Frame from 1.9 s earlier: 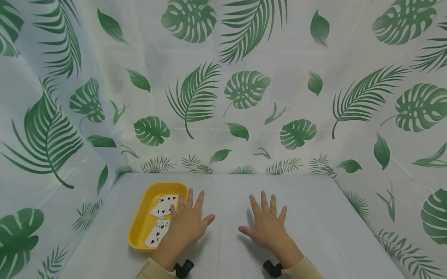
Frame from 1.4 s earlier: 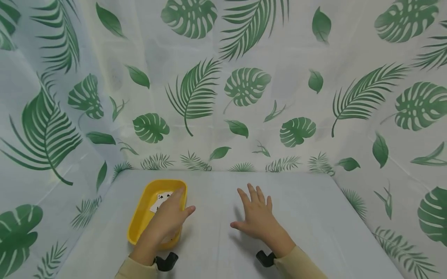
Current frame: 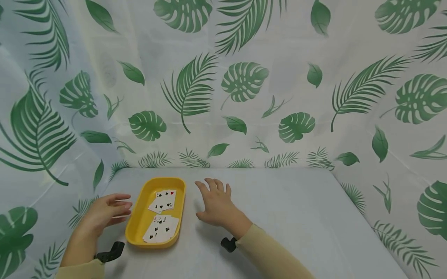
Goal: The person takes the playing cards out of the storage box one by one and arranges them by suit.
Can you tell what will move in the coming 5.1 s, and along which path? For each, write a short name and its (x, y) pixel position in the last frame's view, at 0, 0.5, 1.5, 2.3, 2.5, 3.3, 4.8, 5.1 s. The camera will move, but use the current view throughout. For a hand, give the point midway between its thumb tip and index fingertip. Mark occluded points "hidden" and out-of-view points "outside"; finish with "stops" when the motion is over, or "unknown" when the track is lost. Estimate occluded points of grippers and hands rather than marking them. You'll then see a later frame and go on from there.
four of spades playing card: (163, 201) (163, 201) (163, 201) (163, 201) (160, 202) (159, 202) (167, 193) (176, 193)
left hand: (139, 199) (139, 208) (141, 214) stops
right hand: (204, 197) (190, 193) (167, 197) (162, 199) (162, 199) (165, 200) (169, 191) (178, 189)

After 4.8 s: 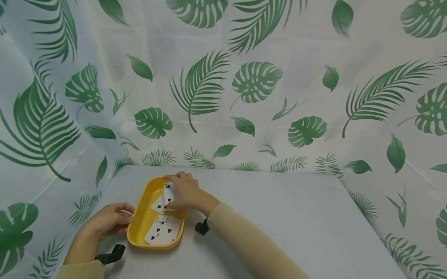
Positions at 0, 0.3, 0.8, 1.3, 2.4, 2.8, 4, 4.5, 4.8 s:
four of spades playing card: (171, 194) (181, 194) (201, 194) (203, 196) stops
right hand: (173, 191) (182, 190) (202, 190) (206, 194) (207, 191) (204, 188) (172, 194) (166, 199) (168, 199)

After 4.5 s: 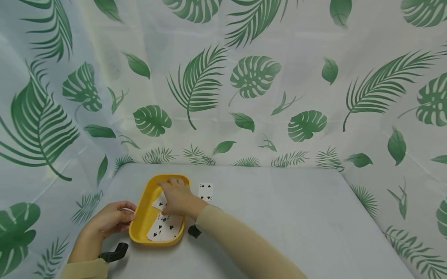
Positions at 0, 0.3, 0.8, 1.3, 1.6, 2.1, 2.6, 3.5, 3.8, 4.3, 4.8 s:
five of hearts playing card: hidden hidden hidden hidden hidden hidden hidden (175, 197) (185, 196) (202, 194) (214, 193)
right hand: (167, 196) (169, 197) (172, 196) (172, 198) (172, 198) (170, 197) (169, 197) (176, 196) (187, 194) (205, 191) (218, 190)

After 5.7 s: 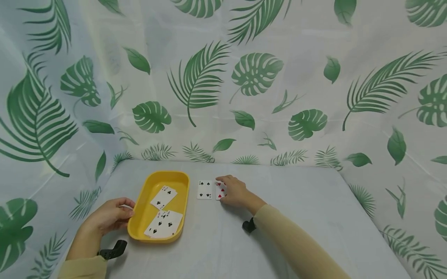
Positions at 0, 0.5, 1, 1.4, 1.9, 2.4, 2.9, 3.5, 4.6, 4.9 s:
right hand: (226, 188) (226, 188) (219, 187) (205, 188) (189, 186) (171, 190) (160, 194) (162, 192) (166, 196) (166, 195)

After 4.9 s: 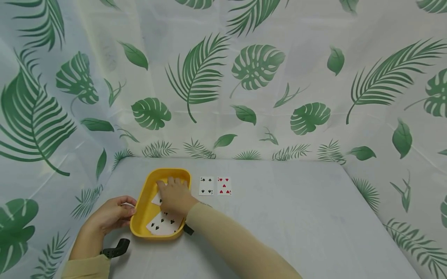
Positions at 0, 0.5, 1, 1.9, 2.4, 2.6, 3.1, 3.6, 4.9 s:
two of clubs playing card: (159, 197) (159, 197) (160, 195) (187, 191) (207, 193) (216, 194) (235, 193) (244, 187) (242, 185)
right hand: (167, 193) (165, 192) (163, 192) (191, 189) (212, 191) (222, 192) (240, 191) (249, 185) (242, 184)

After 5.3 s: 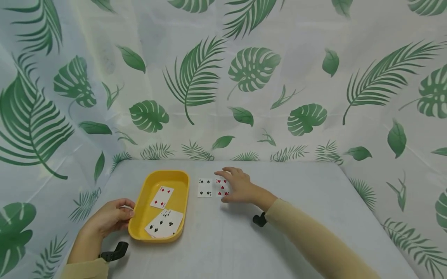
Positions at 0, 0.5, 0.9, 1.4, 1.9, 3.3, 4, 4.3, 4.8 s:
right hand: (226, 185) (197, 186) (182, 189) (164, 193) (159, 195) (163, 196) (161, 196) stops

